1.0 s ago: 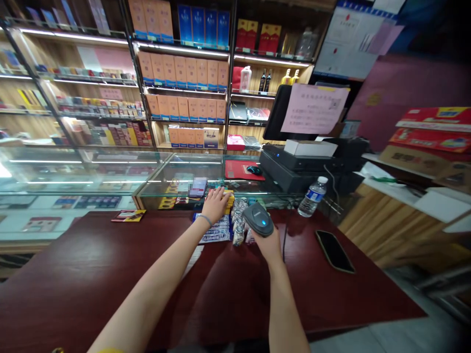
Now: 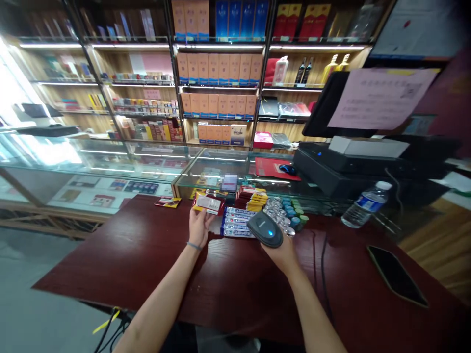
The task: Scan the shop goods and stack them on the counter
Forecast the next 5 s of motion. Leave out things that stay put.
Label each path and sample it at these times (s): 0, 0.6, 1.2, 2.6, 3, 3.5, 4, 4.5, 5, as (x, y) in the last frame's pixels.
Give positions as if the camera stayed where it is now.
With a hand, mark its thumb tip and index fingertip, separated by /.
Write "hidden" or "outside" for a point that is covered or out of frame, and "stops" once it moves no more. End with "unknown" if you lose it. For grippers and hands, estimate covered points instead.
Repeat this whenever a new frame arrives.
gray barcode scanner: (265, 229) (248, 238) (257, 234) (282, 231) (285, 228) (299, 222) (299, 221) (298, 222) (259, 230)
red and yellow snack packet: (208, 204) (203, 203) (177, 185) (171, 199) stops
red and yellow snack packet: (252, 191) (252, 191) (252, 191) (252, 191) (252, 191) (252, 191) (252, 191) (235, 194) (208, 203)
left hand: (207, 208)/(202, 205) (200, 206)/(198, 203) (172, 192)/(171, 189) (167, 206)/(175, 202) (177, 207)/(182, 199) (241, 206)/(247, 198) (258, 201)/(265, 192) (235, 199)/(232, 194) (206, 208)/(203, 205)
right hand: (261, 238)/(264, 223) (250, 248)/(248, 234) (255, 243)/(256, 231) (268, 235)/(278, 236) (271, 231)/(279, 227) (289, 229)/(295, 221) (289, 228)/(297, 219) (286, 229)/(292, 222) (257, 240)/(258, 226)

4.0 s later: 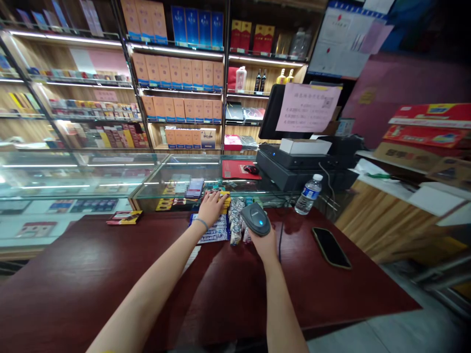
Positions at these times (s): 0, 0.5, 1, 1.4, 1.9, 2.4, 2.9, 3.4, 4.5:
gray barcode scanner: (255, 219) (254, 220) (221, 234) (210, 244) (215, 240) (231, 232) (234, 231) (237, 230) (255, 218)
red and yellow snack packet: (220, 195) (198, 201) (172, 214) (169, 214) (164, 213) (118, 206) (126, 216) stops
left hand: (222, 205)/(228, 195) (196, 207)/(193, 201) (166, 220)/(165, 217) (163, 219)/(163, 215) (160, 218)/(159, 215) (114, 217)/(114, 209) (122, 223)/(133, 217) (122, 222)/(134, 216) (220, 210)/(225, 202)
right hand: (247, 227)/(254, 217) (245, 228)/(250, 220) (219, 244)/(220, 229) (212, 254)/(211, 240) (215, 249)/(215, 236) (223, 241)/(229, 228) unknown

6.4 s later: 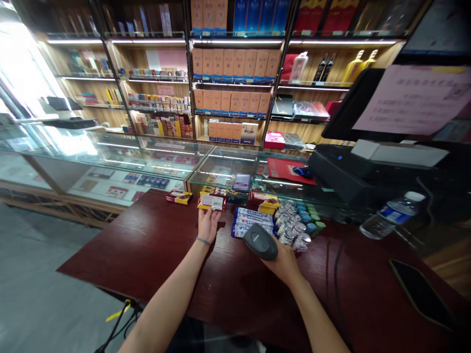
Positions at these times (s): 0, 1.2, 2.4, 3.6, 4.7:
gray barcode scanner: (261, 242) (290, 236) (306, 230) (310, 228) (266, 240)
red and yellow snack packet: (213, 202) (182, 196) stops
red and yellow snack packet: (264, 197) (264, 197) (264, 197) (257, 196) (217, 202)
left hand: (212, 207)/(208, 203) (176, 202)/(184, 196) (216, 204)/(218, 196) (249, 204)/(251, 197) (216, 206)/(214, 207)
right hand: (262, 252)/(261, 238) (278, 242)/(285, 241) (293, 235)/(297, 231) (297, 236)/(302, 228) (266, 250)/(265, 234)

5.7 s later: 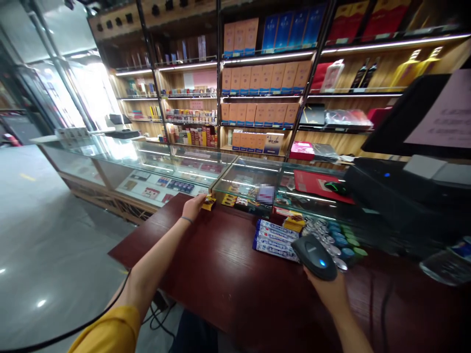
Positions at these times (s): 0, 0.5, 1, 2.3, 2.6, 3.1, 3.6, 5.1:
gray barcode scanner: (314, 257) (314, 258) (309, 256) (332, 252) (334, 251) (295, 238) (275, 242) (272, 241)
red and yellow snack packet: (288, 215) (288, 215) (288, 215) (288, 215) (291, 214) (247, 211) (232, 208) (205, 198)
left hand: (203, 202)/(208, 196) (204, 206)/(209, 203) (204, 205)/(209, 202) (297, 229)/(307, 220) (290, 224)/(301, 218) (248, 217)/(242, 212) (233, 213)/(228, 210) (204, 205)/(205, 199)
right hand: (303, 263)/(309, 258) (303, 263)/(309, 260) (301, 263)/(307, 256) (328, 263)/(336, 248) (329, 262)/(337, 249) (296, 250)/(302, 238) (277, 252)/(277, 237) (271, 251)/(272, 235)

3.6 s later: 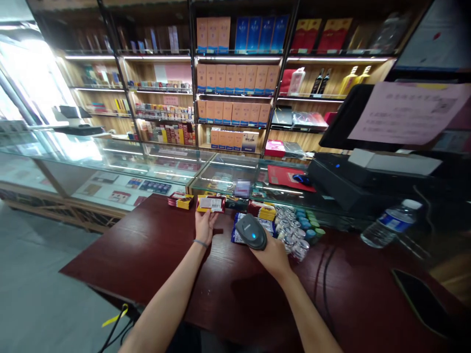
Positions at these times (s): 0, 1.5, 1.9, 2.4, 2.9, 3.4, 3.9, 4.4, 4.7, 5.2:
gray barcode scanner: (251, 232) (248, 232) (250, 232) (261, 229) (297, 222) (310, 222) (308, 222) (278, 224) (249, 233) (251, 233)
red and yellow snack packet: (210, 204) (182, 197) stops
red and yellow snack packet: (263, 206) (263, 206) (263, 206) (263, 206) (263, 206) (263, 206) (265, 205) (214, 205) (208, 205) (209, 202)
left hand: (211, 209)/(206, 207) (180, 204)/(181, 198) (182, 204)/(184, 199) (186, 204)/(188, 197) (243, 214)/(246, 205) (262, 216)/(273, 207) (261, 214)/(269, 208) (215, 208)/(209, 206) (207, 208)/(204, 205) (208, 207)/(204, 204)
right hand: (253, 241)/(253, 227) (247, 241)/(248, 226) (249, 241)/(251, 227) (258, 238)/(260, 224) (291, 233)/(292, 222) (304, 232)/(305, 225) (301, 231)/(303, 225) (270, 234)/(272, 225) (250, 246)/(250, 230) (252, 245)/(251, 231)

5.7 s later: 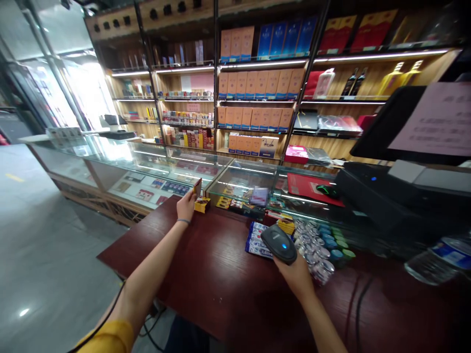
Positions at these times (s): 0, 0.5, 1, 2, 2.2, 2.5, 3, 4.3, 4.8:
gray barcode scanner: (279, 244) (284, 243) (284, 243) (340, 244) (337, 243) (333, 242) (326, 241) (277, 244) (280, 245)
red and yellow snack packet: (197, 188) (200, 199) (201, 199) (196, 197) (196, 197) (196, 197) (196, 197) (196, 197) hidden
red and yellow snack packet: (282, 222) (282, 222) (282, 222) (282, 222) (282, 222) (283, 220) (237, 213) (213, 191) (201, 198)
left hand: (196, 195)/(196, 190) (194, 207)/(202, 202) (194, 207)/(203, 200) (278, 229)/(287, 220) (279, 228)/(289, 220) (279, 229)/(290, 225) (238, 217)/(234, 213) (210, 198)/(209, 195) (193, 203)/(201, 199)
right hand: (273, 253)/(276, 239) (277, 251)/(278, 247) (276, 251)/(278, 246) (331, 252)/(330, 247) (330, 251)/(329, 247) (325, 251)/(325, 246) (311, 247)/(311, 252) (274, 256)/(276, 238) (276, 254)/(279, 238)

